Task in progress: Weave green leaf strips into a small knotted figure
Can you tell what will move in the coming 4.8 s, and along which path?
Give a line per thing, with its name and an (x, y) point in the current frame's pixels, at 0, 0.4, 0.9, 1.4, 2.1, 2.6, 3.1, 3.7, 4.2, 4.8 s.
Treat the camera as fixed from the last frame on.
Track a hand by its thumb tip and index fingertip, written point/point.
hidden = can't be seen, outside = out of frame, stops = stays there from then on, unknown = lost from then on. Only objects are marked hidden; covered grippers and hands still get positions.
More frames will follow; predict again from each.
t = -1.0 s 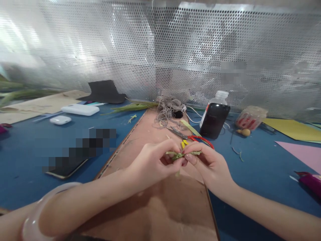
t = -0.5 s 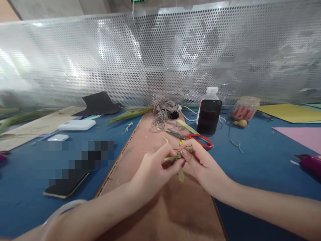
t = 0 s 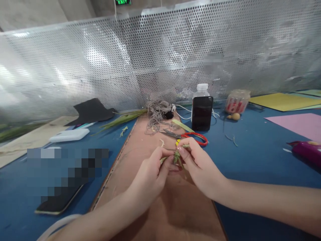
small woven green leaf figure: (177, 156) (178, 157) (178, 158) (178, 158) (177, 158) (177, 158) (175, 156) (171, 158) (169, 160) (169, 157)
left hand: (174, 157)/(176, 158) (175, 160)/(176, 161) (175, 160)/(174, 163) (172, 158)/(172, 161) (176, 157)/(174, 156) (172, 154)/(173, 158) (178, 159)/(175, 151) (175, 162)/(172, 157) (169, 161)/(174, 159) (164, 159)/(170, 155)
right hand: (180, 147)/(179, 153) (181, 148)/(178, 151) (182, 149)/(179, 152) (183, 150)/(179, 154) (181, 150)/(179, 155) (182, 150)/(180, 153) (180, 150)/(178, 154) (176, 154)/(176, 159) (174, 161)/(171, 160) (180, 156)/(178, 157)

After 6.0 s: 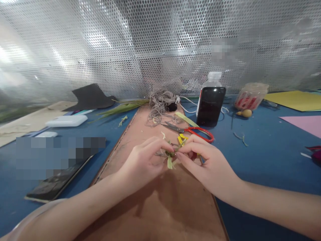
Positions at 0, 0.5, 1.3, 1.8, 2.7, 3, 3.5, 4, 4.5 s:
small woven green leaf figure: (171, 156) (169, 155) (171, 155) (172, 156) (176, 157) (176, 157) (185, 159) stops
left hand: (172, 158)/(174, 153) (172, 155)/(173, 151) (170, 157)/(174, 152) (171, 158)/(175, 149) (169, 165)/(180, 165) (168, 167)/(178, 168) (175, 163)/(185, 160) (173, 161)/(180, 161) (175, 159)/(177, 153)
right hand: (179, 153)/(176, 162) (178, 151)/(176, 159) (178, 155)/(172, 158) (178, 153)/(173, 157) (183, 143)/(182, 148) (184, 141)/(182, 147) (184, 143)/(180, 145) (187, 146)/(181, 150) (187, 145)/(181, 148)

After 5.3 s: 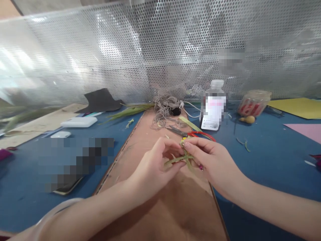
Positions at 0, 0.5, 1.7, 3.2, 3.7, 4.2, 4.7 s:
small woven green leaf figure: (185, 158) (184, 159) (183, 163) (185, 172) (187, 173) (189, 171) (191, 167)
left hand: (183, 161)/(180, 150) (178, 152)/(181, 145) (176, 156)/(183, 153) (179, 160)/(183, 159) (181, 160)/(182, 157) (186, 159)/(183, 154) (183, 155)/(186, 148)
right hand: (183, 142)/(180, 147) (181, 147)/(179, 151) (182, 156)/(171, 159) (177, 156)/(180, 157) (180, 158)/(181, 158) (182, 157)/(183, 157) (182, 150)/(183, 158)

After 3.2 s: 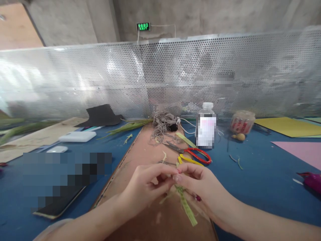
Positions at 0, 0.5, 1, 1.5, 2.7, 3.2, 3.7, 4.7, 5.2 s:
small woven green leaf figure: (180, 190) (181, 191) (183, 189) (185, 184) (181, 187) (179, 179) (176, 180) stops
left hand: (174, 177)/(178, 177) (176, 177)/(177, 174) (180, 177)/(178, 172) (178, 172)/(180, 166) (172, 169)/(174, 171) (167, 158)/(168, 161) (175, 167)/(176, 167) (174, 173)/(175, 163) (174, 174)/(175, 159)
right hand: (172, 173)/(175, 175) (175, 176)/(176, 175) (177, 174)/(178, 174) (177, 167)/(178, 176) (173, 176)/(172, 174) (176, 168)/(173, 169) (177, 172)/(177, 172) stops

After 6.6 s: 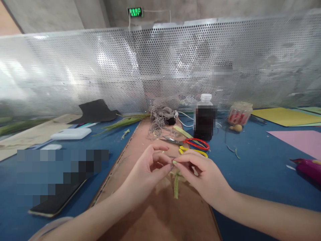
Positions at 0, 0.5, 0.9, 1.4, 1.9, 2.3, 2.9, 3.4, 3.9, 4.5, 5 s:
small woven green leaf figure: (176, 174) (176, 174) (176, 175) (175, 175) (175, 174) (175, 173) (176, 175) (177, 166) (178, 168) (177, 170) (181, 167)
left hand: (173, 163)/(168, 150) (172, 165)/(168, 151) (174, 165)/(169, 150) (173, 161)/(169, 150) (168, 157)/(168, 149) (168, 162)/(169, 149) (178, 179)/(180, 166) (178, 167)/(173, 156) (181, 172)/(174, 158) (180, 172)/(176, 154) (182, 171)/(177, 152)
right hand: (177, 164)/(173, 165) (176, 167)/(172, 168) (176, 168)/(173, 170) (175, 168)/(173, 166) (177, 166)/(175, 167) (179, 164)/(178, 169) (180, 173)/(179, 177) (181, 165)/(181, 168) (181, 169)/(182, 170) (184, 172)/(179, 172) (189, 171)/(186, 172)

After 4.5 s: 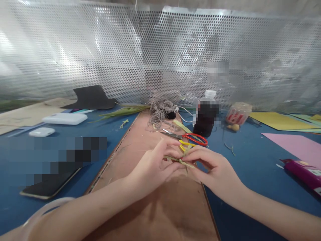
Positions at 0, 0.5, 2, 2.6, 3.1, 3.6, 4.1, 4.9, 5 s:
small woven green leaf figure: (180, 161) (183, 159) (185, 170) (183, 163) (179, 161) (179, 163) (178, 162) (178, 166) (178, 167)
left hand: (182, 163)/(180, 146) (185, 162)/(180, 144) (187, 173)/(186, 145) (183, 167)/(182, 160) (178, 161)/(180, 157) (178, 163)/(181, 160) (177, 162)/(182, 161) (177, 167)/(181, 164) (177, 168)/(181, 166)
right hand: (186, 164)/(182, 163) (191, 163)/(189, 163) (188, 167)/(187, 171) (188, 161)/(185, 164) (187, 160)/(184, 161) (188, 163)/(185, 164) (187, 163)/(185, 162) (185, 166)/(187, 168) (185, 167)/(188, 169)

